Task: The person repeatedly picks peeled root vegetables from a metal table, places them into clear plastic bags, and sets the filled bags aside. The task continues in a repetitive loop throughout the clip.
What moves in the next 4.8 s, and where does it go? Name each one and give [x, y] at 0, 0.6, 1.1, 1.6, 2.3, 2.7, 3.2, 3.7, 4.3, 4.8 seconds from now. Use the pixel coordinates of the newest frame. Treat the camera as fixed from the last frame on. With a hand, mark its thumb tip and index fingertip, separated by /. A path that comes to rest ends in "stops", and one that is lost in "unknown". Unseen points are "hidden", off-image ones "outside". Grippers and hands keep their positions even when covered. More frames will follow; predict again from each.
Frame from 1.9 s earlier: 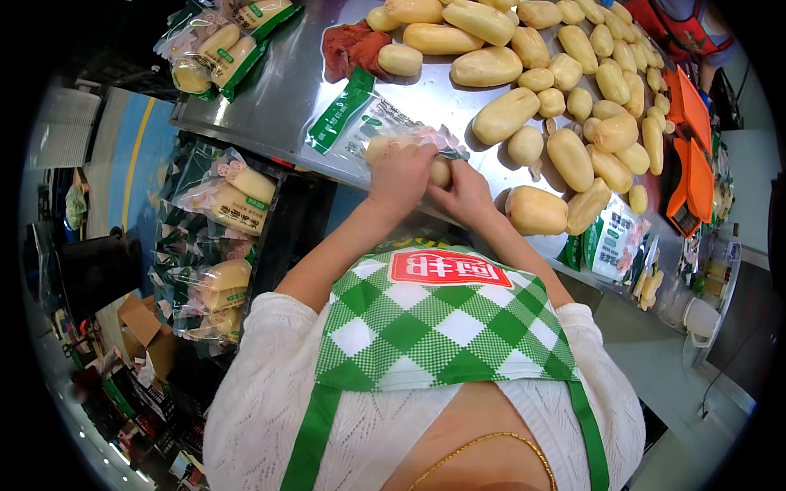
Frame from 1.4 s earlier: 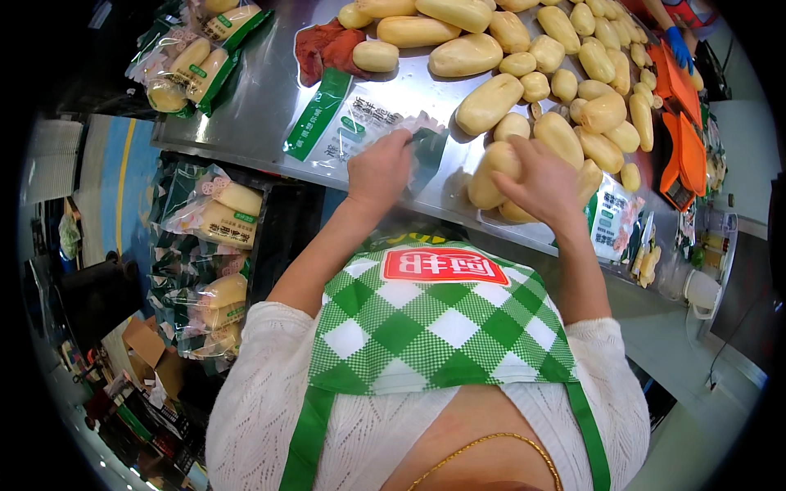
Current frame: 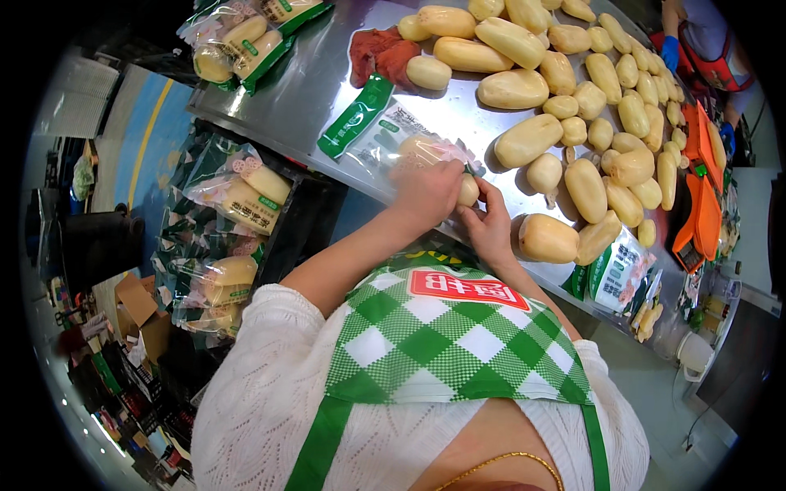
clear plastic bag with green trim: [391, 145] [390, 131] [392, 139] [409, 132] [415, 129] [418, 135] [419, 137] [416, 145] stops
slender peeled lotus root: [440, 168] [405, 133] [400, 134] [410, 130] [419, 123] stops
left hand: [459, 178]/[455, 177] [466, 183]/[462, 183] [467, 192]/[462, 191] [411, 173]/[411, 185] [413, 167]/[418, 177] [411, 171]/[408, 181] [409, 176]/[408, 185] [388, 180]/[392, 190] [363, 173]/[370, 181] [349, 181]/[355, 188]
right hand: [463, 206]/[476, 179] [433, 191]/[438, 169] [422, 169]/[432, 137] [425, 163]/[428, 142] [431, 153]/[431, 138] [426, 154]/[427, 144] [458, 160]/[460, 139] [496, 200]/[502, 185] [620, 212]/[628, 201] [661, 197]/[668, 192]

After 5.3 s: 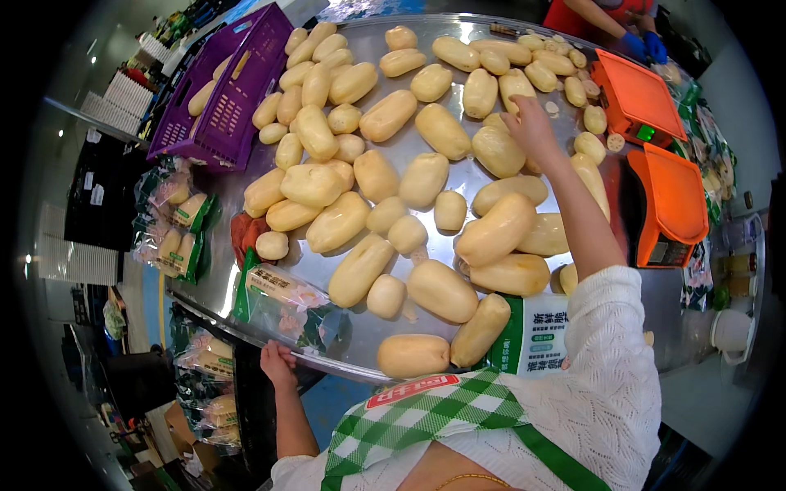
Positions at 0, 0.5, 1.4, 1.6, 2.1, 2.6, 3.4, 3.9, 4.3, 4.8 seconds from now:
clear plastic bag with green trim: [290, 307] [290, 307] [290, 307] [290, 307] [290, 307] [290, 307] [284, 295] [281, 294] [282, 295] [296, 284]
slender peeled lotus root: [281, 287] [281, 287] [281, 287] [281, 287] [281, 287] [281, 287] [281, 287] [281, 287] [273, 283] [291, 271]
plump peeled lotus root: hidden hidden hidden hidden [328, 69] [344, 92] [370, 344] [356, 331] [320, 315] [311, 298]
left hand: [269, 341]/[277, 344] [272, 347]/[280, 350] [277, 344]/[284, 344] [283, 345]/[290, 346] [297, 353]/[304, 355] [289, 344]/[296, 346] [326, 327]/[308, 311] [319, 331]/[316, 325] [328, 335]/[320, 330] [326, 334]/[325, 330]
right hand: [506, 115]/[512, 98] [464, 95]/[486, 75] [405, 127]/[406, 106] [369, 117]/[380, 95] [315, 85]/[339, 55] [346, 91]/[359, 54] [375, 315]/[349, 328] [352, 345]/[354, 308] [341, 337]/[334, 319] [347, 315]/[346, 309]

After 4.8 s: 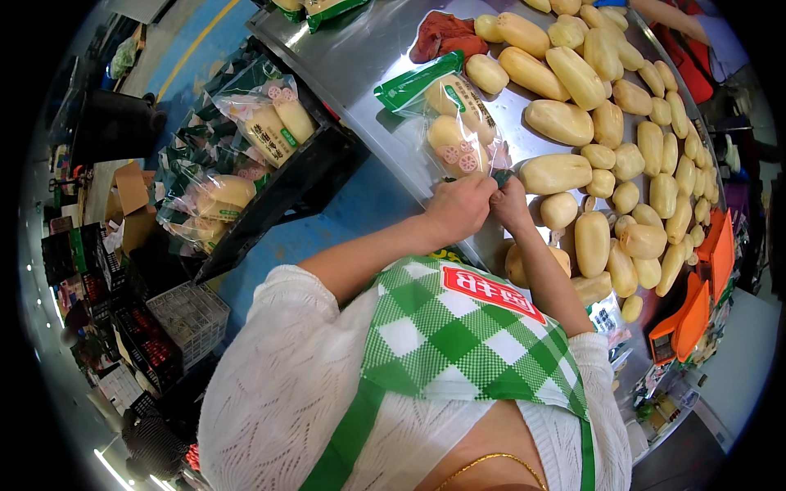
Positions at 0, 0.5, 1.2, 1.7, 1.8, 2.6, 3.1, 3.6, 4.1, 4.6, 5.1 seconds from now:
clear plastic bag with green trim: [447, 120] [433, 109] [439, 111] [447, 109] [441, 109] [266, 111] [225, 148] [221, 148] [230, 152] stops
slender peeled lotus root: [467, 108] [452, 96] [443, 86] [445, 87] [442, 81] hidden hidden hidden hidden hidden hidden
plump peeled lotus root: [454, 146] [430, 125] [420, 107] [433, 104] [422, 102] [289, 125] [238, 152] [233, 152] [241, 159] [236, 154] [236, 154]
left hand: [485, 198]/[488, 193] [474, 178]/[477, 174] [440, 169]/[459, 134] [449, 159]/[468, 130] [444, 148]/[458, 120] [220, 115]/[206, 98] [192, 146]/[180, 151] [184, 117]/[183, 119] [201, 119]/[209, 120] [162, 112]/[162, 110] [443, 143]/[439, 141]
right hand: [480, 189]/[481, 183] [463, 159]/[460, 156] [509, 152]/[513, 140] [521, 132]/[515, 123] [508, 127]/[510, 126] [500, 146]/[493, 149] [469, 146]/[464, 151] [477, 153]/[472, 156] [478, 154]/[474, 155] [469, 162]/[465, 163] [471, 186]/[466, 187]

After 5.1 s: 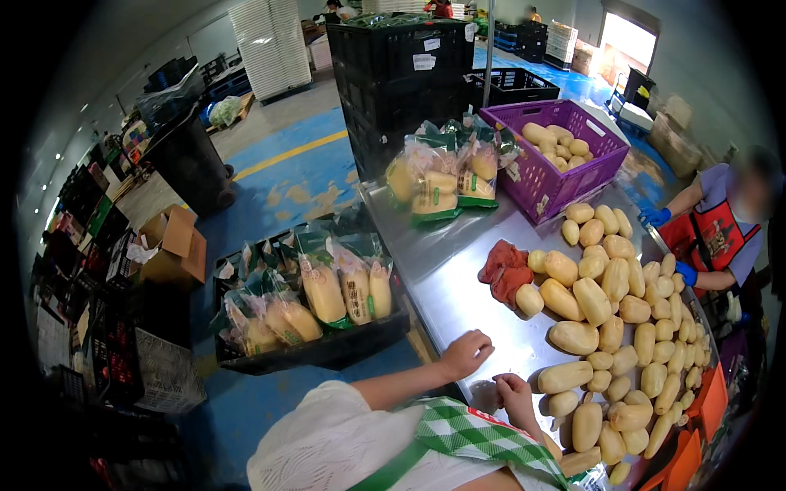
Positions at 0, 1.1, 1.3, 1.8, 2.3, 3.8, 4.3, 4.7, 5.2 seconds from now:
right hand: [498, 381]/[494, 382] [499, 411]/[495, 411] [497, 413]/[493, 412] [494, 416]/[490, 417] [490, 418]/[485, 417] [488, 418]/[483, 417] [489, 418]/[484, 417] [491, 415]/[487, 416] [496, 415]/[491, 415]

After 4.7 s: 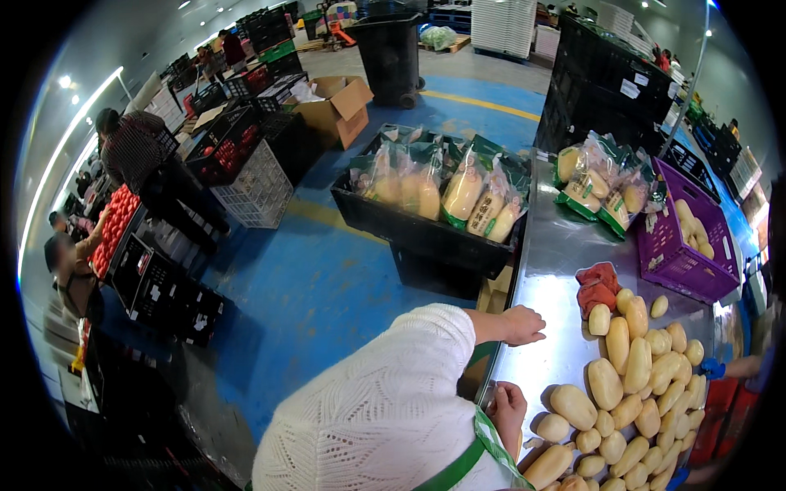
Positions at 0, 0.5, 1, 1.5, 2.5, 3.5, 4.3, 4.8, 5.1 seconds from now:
clear plastic bag with green trim: hidden hidden hidden hidden outside outside [601, 318] [557, 302] [555, 301]
left hand: [542, 337]/[534, 331] [545, 337]/[537, 330] [545, 338]/[536, 330] [543, 339]/[535, 332] [536, 318]/[526, 309] [531, 319]/[521, 313] [550, 379]/[598, 349] [530, 336]/[552, 315] [537, 318]/[552, 316]
right hand: [500, 388]/[496, 387] [504, 389]/[501, 387] [504, 389]/[500, 387] [506, 390]/[502, 388] outside outside [595, 358]/[598, 349] [537, 326]/[548, 319] [535, 340]/[540, 333]

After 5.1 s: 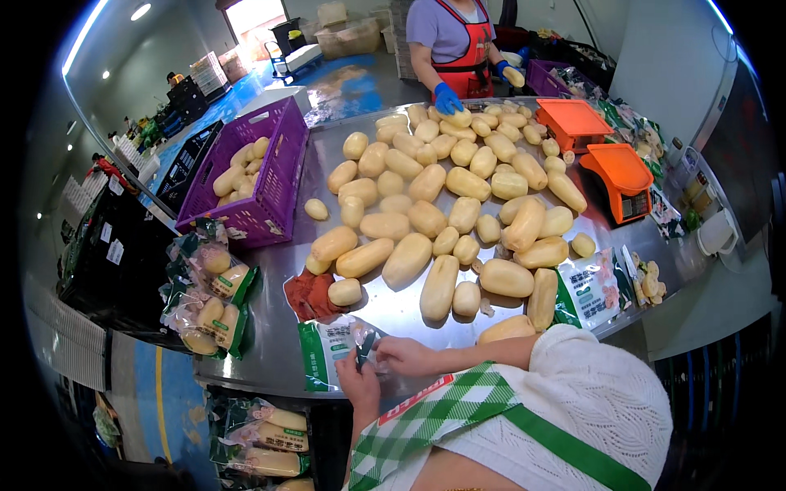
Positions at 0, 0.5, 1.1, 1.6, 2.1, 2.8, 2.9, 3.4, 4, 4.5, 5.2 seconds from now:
large peeled lotus root: [334, 243] [334, 243] [334, 243] [334, 243] [334, 243] [327, 250] [326, 250] [417, 193] [437, 201] [447, 193] [410, 284]
left hand: [365, 365]/[357, 350] [363, 365]/[349, 350] [367, 374]/[360, 376] [379, 378]/[373, 379] [381, 380]/[376, 379] [380, 384]/[375, 384] [379, 383]/[374, 384] [377, 382]/[370, 383] [375, 382]/[369, 384] [376, 380]/[371, 383] [361, 355]/[355, 358]
right hand: [388, 361]/[379, 358] [378, 374]/[372, 363] [559, 80]/[547, 74] [392, 256]/[382, 237] [369, 277]/[350, 256] [334, 263]/[315, 242] [335, 264]/[317, 244] [403, 196]/[412, 173] [443, 224]/[444, 189] [469, 188]/[461, 194] [434, 277]/[419, 265]

